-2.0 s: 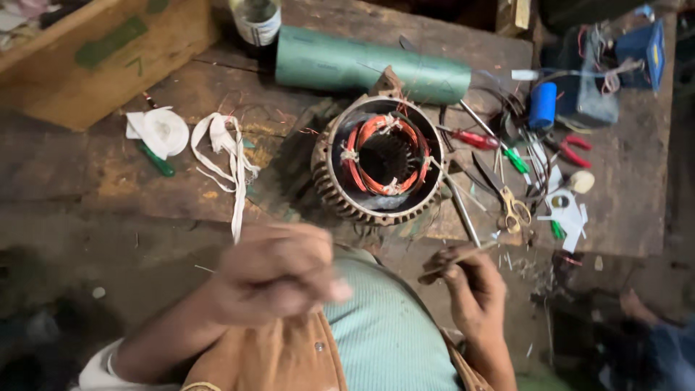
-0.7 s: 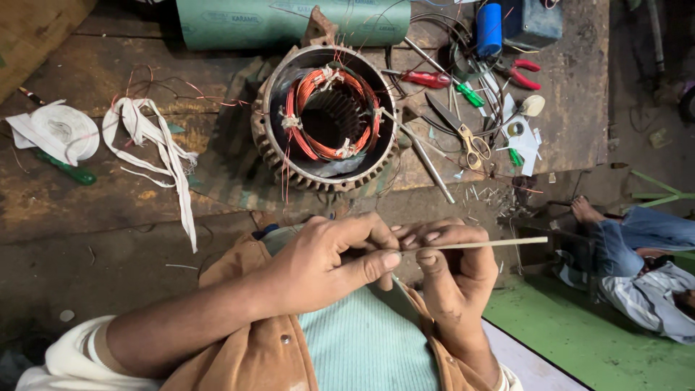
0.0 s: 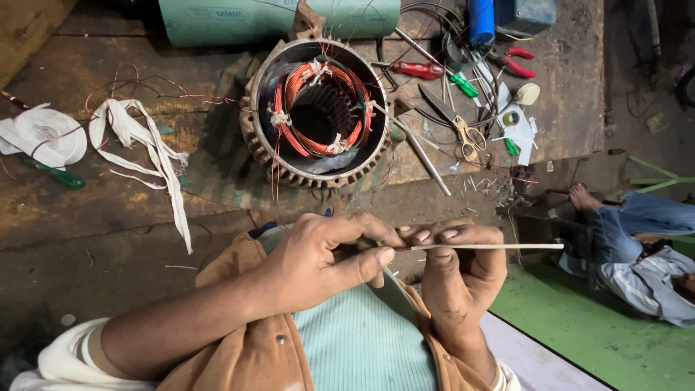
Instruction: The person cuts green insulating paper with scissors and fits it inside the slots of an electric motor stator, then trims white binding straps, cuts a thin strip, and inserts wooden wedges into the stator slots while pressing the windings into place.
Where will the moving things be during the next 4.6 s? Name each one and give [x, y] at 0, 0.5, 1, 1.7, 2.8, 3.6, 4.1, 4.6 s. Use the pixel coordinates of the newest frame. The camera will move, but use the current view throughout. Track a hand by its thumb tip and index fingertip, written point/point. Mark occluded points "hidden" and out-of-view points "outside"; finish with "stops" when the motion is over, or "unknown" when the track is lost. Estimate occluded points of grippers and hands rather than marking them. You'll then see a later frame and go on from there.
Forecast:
thin cream insulating sleeve: [488, 247] [483, 223] [387, 220] [308, 180] [310, 165] [313, 167] [348, 165] [322, 156]
copper lead wire: [402, 249] [375, 231] [348, 246] [307, 270] [441, 263] [394, 194] [365, 222] [433, 207]
left hand: [387, 256]/[395, 247] [355, 234]/[356, 200] [352, 227]/[372, 207] [317, 197]/[320, 188] [285, 148]/[293, 137] [310, 184]/[327, 174] [338, 167]/[334, 156] [276, 189]/[278, 175]
right hand: [439, 250]/[450, 238] [421, 229]/[431, 223] [402, 232]/[410, 207] [372, 328]/[370, 325] [342, 213]/[338, 196] [439, 187]/[450, 173] [344, 201]/[330, 197] [406, 191]/[401, 187]

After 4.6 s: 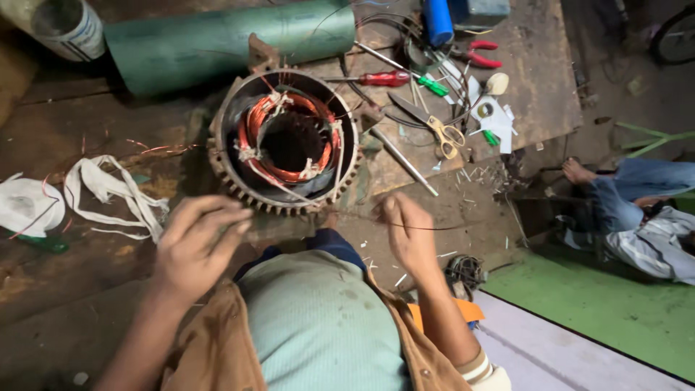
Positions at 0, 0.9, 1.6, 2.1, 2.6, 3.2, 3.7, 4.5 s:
copper lead wire: [396, 225] hidden [445, 230] stops
long cream sleeving tube: hidden [425, 101] [423, 131] [467, 170] [493, 108] [459, 147] [472, 171] [532, 132]
brass-handled scissors: [434, 126] [434, 126] [434, 126] [434, 126] [434, 126] [425, 122] [465, 140] [519, 117]
left hand: [245, 225]/[244, 210] [441, 228]/[441, 211] [444, 198]/[439, 188] [438, 142]/[441, 138] [408, 142]/[408, 131] [440, 147]/[440, 142] [440, 145]/[441, 140] [420, 139]/[421, 131]
right hand: [384, 203]/[379, 198] [446, 177]/[455, 156] [447, 175]/[458, 166] [496, 196]/[482, 188] [558, 72]/[558, 51] [441, 144]/[442, 132] [458, 167]/[446, 163] [493, 131]/[488, 138]

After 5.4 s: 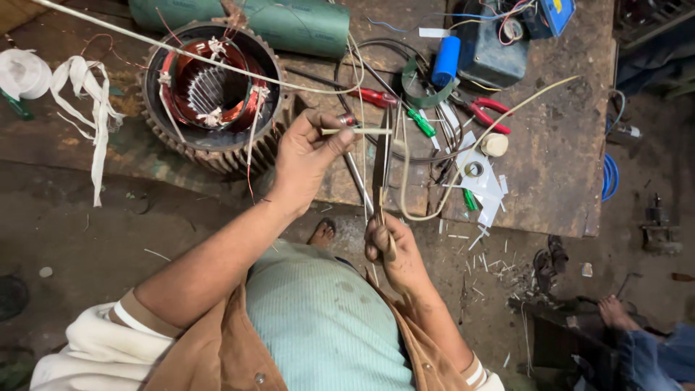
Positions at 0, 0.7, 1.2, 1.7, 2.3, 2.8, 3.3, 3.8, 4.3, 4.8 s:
thin cream insulating sleeve: [170, 112] [170, 112] [170, 112] [170, 112] [170, 112] [170, 112] [170, 112] [170, 112] [176, 131] [158, 101]
copper lead wire: [247, 196] [247, 196] [247, 196] [247, 196] [256, 212] [264, 226] [235, 250] [235, 215] [250, 178] [193, 222]
short cream sleeve piece: [356, 131] [328, 180] [325, 184] [308, 205] [393, 220] [342, 258] [296, 291] [258, 253] [218, 160] [201, 141]
brass-handled scissors: [380, 195] [384, 232] [382, 229] [397, 190] [405, 193] stops
left hand: [344, 135]/[335, 127] [347, 187]/[352, 172] [343, 192]/[342, 180] [332, 219]/[337, 206] [228, 220]/[223, 195] [250, 234]/[261, 215] [221, 248]/[230, 233] [222, 209]/[236, 181] [168, 130]/[168, 109] [175, 154]/[182, 135]
right hand: [381, 232]/[369, 239] [370, 275]/[382, 254] [377, 261]/[398, 256] [395, 207]/[395, 192] [389, 224]/[383, 212] [335, 254]/[351, 245] [295, 285]/[322, 281] [259, 248]/[266, 243] [210, 160]/[214, 148] [180, 163]/[197, 141]

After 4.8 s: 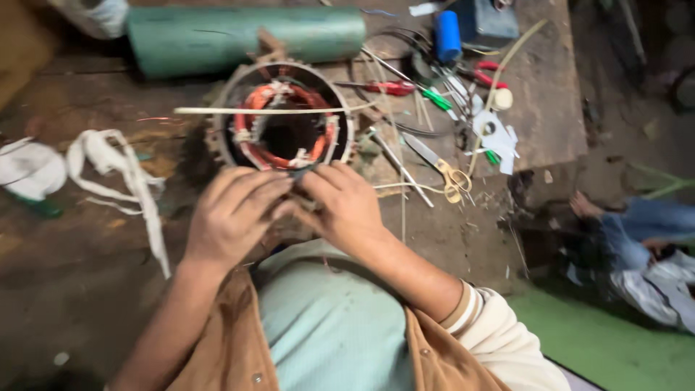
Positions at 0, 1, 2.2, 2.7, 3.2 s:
thin cream insulating sleeve: [252, 157] [284, 181] stops
copper lead wire: [324, 258] [350, 196] stops
short cream sleeve piece: [306, 184] [257, 159] stops
green insulating paper roll: [247, 39] [247, 39] [247, 39] [257, 26] outside
left hand: [271, 202]/[282, 183] [193, 255]/[196, 243] [179, 164]/[142, 141] [191, 50]/[163, 36] outside
right hand: [287, 209]/[301, 184] [390, 188]/[394, 175] [361, 209]/[363, 184] [357, 250]/[361, 231] [340, 234]/[343, 217]

